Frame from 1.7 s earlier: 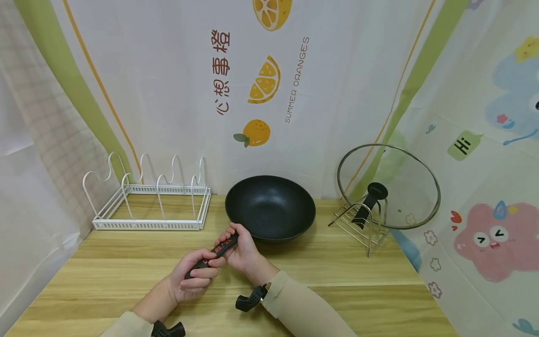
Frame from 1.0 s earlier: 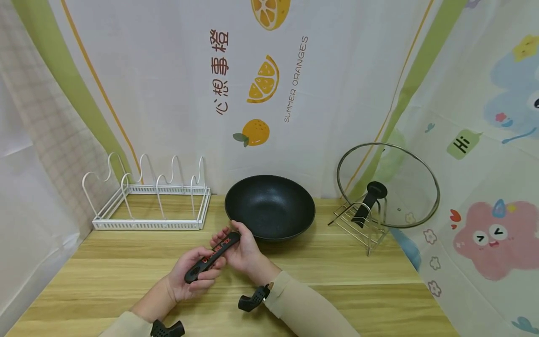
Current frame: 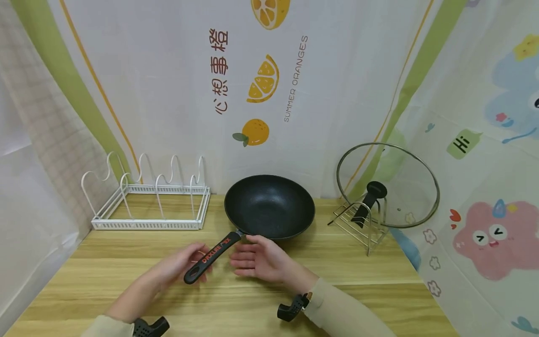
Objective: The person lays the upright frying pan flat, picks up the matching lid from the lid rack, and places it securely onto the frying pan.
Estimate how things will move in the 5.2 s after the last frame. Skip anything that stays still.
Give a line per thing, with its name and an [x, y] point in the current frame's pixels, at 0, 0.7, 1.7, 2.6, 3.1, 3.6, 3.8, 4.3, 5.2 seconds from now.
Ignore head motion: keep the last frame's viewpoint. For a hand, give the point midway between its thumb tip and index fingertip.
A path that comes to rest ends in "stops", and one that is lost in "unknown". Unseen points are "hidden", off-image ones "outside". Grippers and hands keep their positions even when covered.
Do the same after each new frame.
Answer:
left hand: [207, 251] [205, 239] [215, 249] [215, 250] [215, 250] [214, 249] [214, 250] [212, 248] [209, 244]
right hand: [236, 244] [281, 240] [313, 203] stops

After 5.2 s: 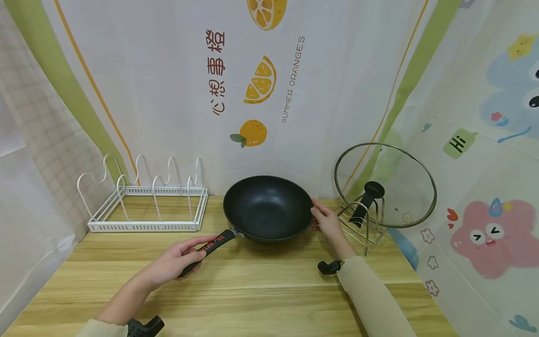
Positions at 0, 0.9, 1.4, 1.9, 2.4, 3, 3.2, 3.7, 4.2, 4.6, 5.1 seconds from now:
left hand: [207, 246] [204, 243] [202, 241] [201, 238] [199, 236] [197, 234] [196, 233] [195, 230] stops

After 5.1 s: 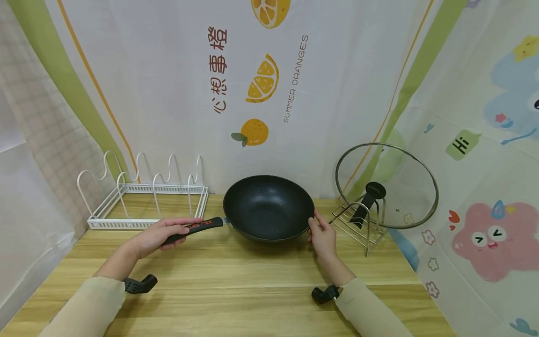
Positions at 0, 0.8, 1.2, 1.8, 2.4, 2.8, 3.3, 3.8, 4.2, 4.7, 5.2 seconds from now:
right hand: [309, 214] [312, 216] [321, 212] [363, 195] [377, 200] [374, 205] [370, 202] [370, 204] [367, 198] [362, 194] [363, 194]

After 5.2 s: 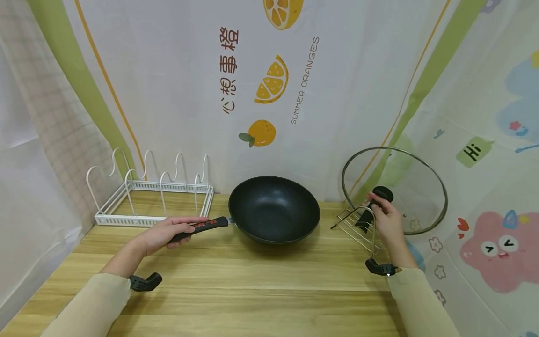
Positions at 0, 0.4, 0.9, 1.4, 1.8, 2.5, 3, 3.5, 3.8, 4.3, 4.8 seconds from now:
glass lid with black handle: [393, 191] [394, 190] [394, 190] [395, 189] [399, 188] [404, 183] [409, 178] [417, 173] [421, 169] [422, 165] [419, 162]
right hand: [369, 198] [370, 198] [371, 197] [372, 196] [374, 194] [379, 191] [382, 187] [387, 182] [389, 179] [389, 176] [387, 174]

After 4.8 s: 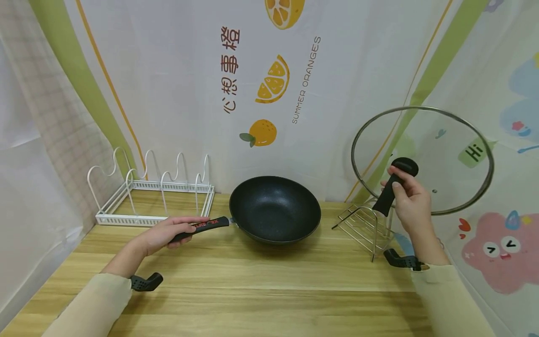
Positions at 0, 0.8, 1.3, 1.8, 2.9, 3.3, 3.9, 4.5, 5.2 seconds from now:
glass lid with black handle: [420, 162] [403, 161] [402, 154] [393, 153] [368, 156] [356, 161] [337, 170] [322, 175] [308, 183]
right hand: [388, 174] [378, 173] [377, 168] [369, 166] [360, 168] [351, 170] [335, 176] [322, 180] [309, 185]

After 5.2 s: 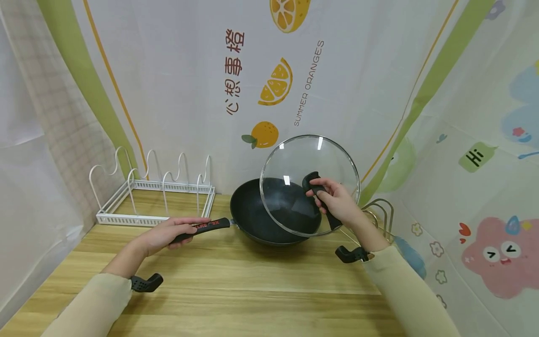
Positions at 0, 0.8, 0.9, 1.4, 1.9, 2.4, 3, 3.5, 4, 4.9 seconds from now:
glass lid with black handle: [309, 185] [301, 191] [300, 191] [293, 195] [289, 199] [284, 202] [281, 201] [280, 203] [279, 205] [275, 208]
right hand: [310, 187] [302, 188] [301, 187] [296, 187] [295, 189] [290, 191] [284, 190] [283, 191] [282, 192] [276, 194]

